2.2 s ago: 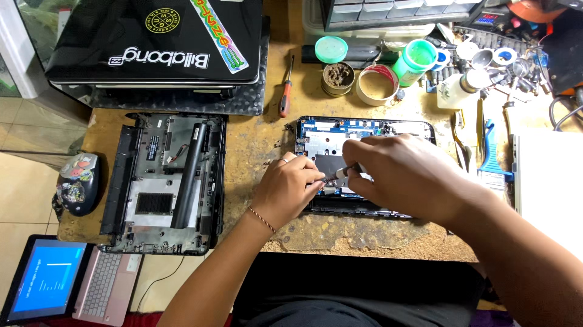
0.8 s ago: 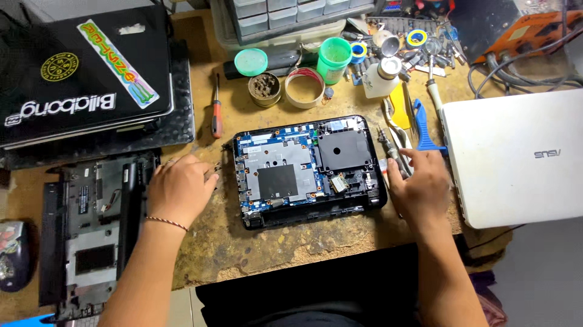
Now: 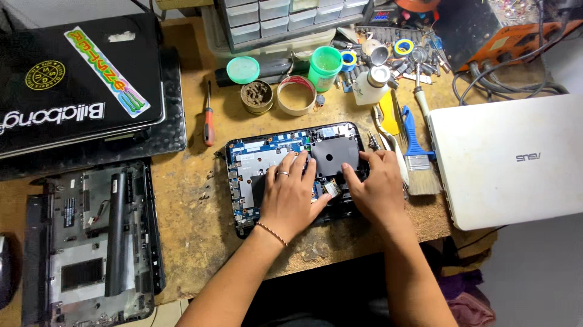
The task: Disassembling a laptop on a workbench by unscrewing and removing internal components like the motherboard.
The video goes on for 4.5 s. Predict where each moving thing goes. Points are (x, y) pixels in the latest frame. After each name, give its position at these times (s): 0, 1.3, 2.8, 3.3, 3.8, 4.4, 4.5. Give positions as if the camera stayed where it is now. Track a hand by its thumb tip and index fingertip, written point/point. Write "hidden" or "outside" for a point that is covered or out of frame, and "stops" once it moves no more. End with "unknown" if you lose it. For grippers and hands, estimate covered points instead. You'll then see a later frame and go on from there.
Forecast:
black square drive cover: (335, 155) (92, 245) (102, 251) (102, 251) hidden hidden hidden
silver and black metal shield plate: (262, 173) (262, 173) (274, 180) (200, 195) (69, 260) (76, 256) (76, 256)
left hand: (329, 195)/(313, 164) (84, 270)/(78, 259) (242, 188)/(243, 158) (155, 242)/(164, 243) (50, 308)/(40, 304) (91, 290)/(91, 273) (120, 281)/(121, 266)
right hand: (347, 166)/(362, 155) (116, 219)/(118, 208) (298, 186)/(306, 158) (270, 193)/(260, 178) (114, 255)/(112, 241) (193, 247)/(181, 231) (230, 230)/(219, 214)

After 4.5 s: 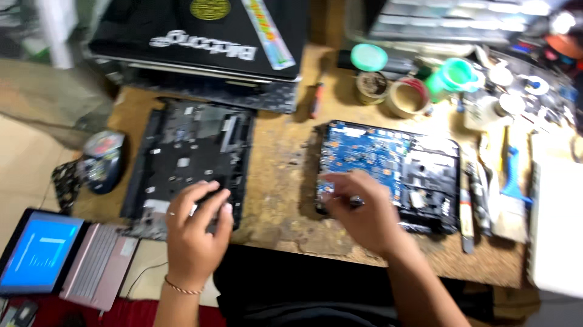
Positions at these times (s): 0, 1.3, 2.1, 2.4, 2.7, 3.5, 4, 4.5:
black and silver screwdriver: (479, 200) (484, 170) (435, 126) (437, 124) (438, 123) (417, 119) (425, 115) (416, 121)
left hand: (225, 203)/(229, 191) (383, 181)/(377, 150) (391, 169)/(387, 135) (390, 169)/(389, 137) (389, 169)/(390, 138) (389, 167)/(382, 133) (390, 165)/(384, 131) (387, 162)/(382, 131)
right hand: (325, 197)/(322, 179) (495, 179)/(496, 165) (439, 125)/(443, 118) (439, 123)/(443, 117) (437, 120)/(441, 117) (425, 109)/(435, 109) (438, 113)/(425, 86) (428, 118)/(418, 94)

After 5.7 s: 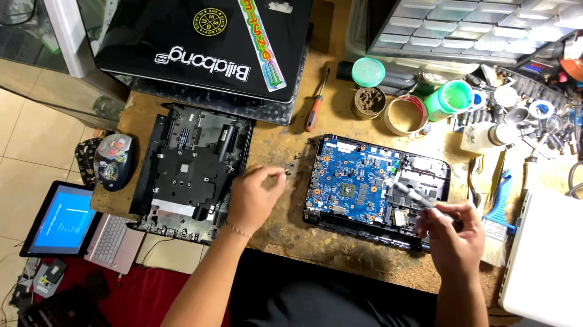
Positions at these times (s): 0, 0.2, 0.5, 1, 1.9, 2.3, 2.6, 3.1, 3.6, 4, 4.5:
black and silver screwdriver: (421, 200) (425, 192) (421, 197) (425, 196) (366, 213) (385, 205) (350, 232) (346, 225) (343, 219) (342, 220) (334, 220)
left hand: (285, 175)/(285, 171) (288, 159)/(288, 160) (296, 153)/(298, 150) (291, 164)/(291, 166) (300, 210)/(304, 201) (330, 213)/(328, 208) (329, 213)/(328, 208) (330, 213)/(328, 209) (327, 211)/(328, 208) (327, 212)/(326, 208) (323, 219)/(332, 203)
right hand: (430, 216)/(435, 214) (437, 222)/(448, 217) (439, 226)/(451, 222) (438, 221)/(449, 218) (371, 220)/(377, 215) (375, 224)/(379, 209) (351, 223)/(351, 213) (347, 220)/(348, 212) (352, 224)/(348, 210) (349, 225)/(344, 208) (346, 224)/(339, 209)

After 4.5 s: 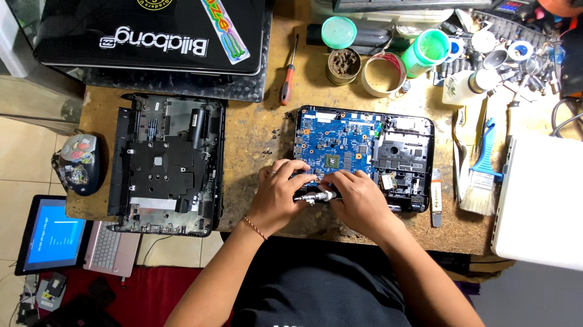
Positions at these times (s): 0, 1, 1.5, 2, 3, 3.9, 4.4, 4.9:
black and silver screwdriver: (321, 196) (307, 195) (303, 196) (287, 199) hidden hidden (281, 198) (285, 197)
left hand: (309, 197)/(316, 179) (284, 203)/(287, 195) (284, 204)/(286, 196) (285, 204)/(286, 196) (295, 194)/(295, 183) (289, 196)/(285, 182) (289, 199)/(288, 189) (289, 202)/(287, 193)
right hand: (333, 199)/(324, 185) (319, 192)/(323, 193) (317, 193)/(319, 193) (310, 198)/(313, 201) (280, 201)/(278, 183) (287, 194)/(287, 181) (301, 193)/(294, 185) (304, 198)/(303, 191)

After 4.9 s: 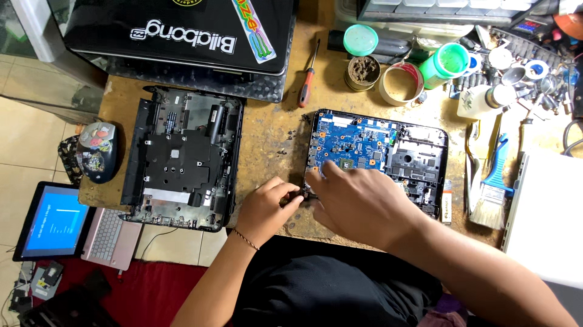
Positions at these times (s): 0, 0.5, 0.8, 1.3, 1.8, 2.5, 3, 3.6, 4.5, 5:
black and silver screwdriver: (308, 193) (317, 189) (341, 186) (422, 175) (564, 169) (520, 165) stops
left hand: (300, 202)/(299, 193) (299, 202)/(297, 193) (305, 199)/(306, 188) (303, 183)/(301, 184) (280, 136)/(278, 138) (307, 151)/(306, 140) (315, 158)/(306, 144) (317, 160)/(308, 142) (320, 176)/(308, 139) (309, 173)/(306, 141)
right hand: (321, 196)/(320, 191) (323, 191)/(330, 192) (333, 192)/(339, 186) (380, 185)/(375, 180) (472, 198)/(483, 188) (439, 180)/(449, 174) (440, 170)/(441, 167) (448, 169)/(451, 165) (431, 174)/(456, 169) (423, 169)/(448, 163)

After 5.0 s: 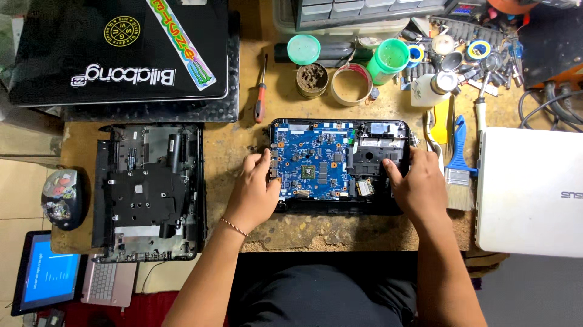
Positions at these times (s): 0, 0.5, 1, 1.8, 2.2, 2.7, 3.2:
left hand: (272, 185)/(267, 153) (293, 207)/(299, 189) (289, 208)/(292, 185) (293, 206)/(286, 166) (293, 205)/(278, 161) (293, 206)/(276, 165) (293, 207)/(280, 166)
right hand: (386, 162)/(411, 153) (330, 190)/(334, 169) (306, 201)/(305, 196) (335, 150)/(353, 123) (335, 145)/(352, 125) (340, 150)/(355, 126) (346, 166)/(354, 150)

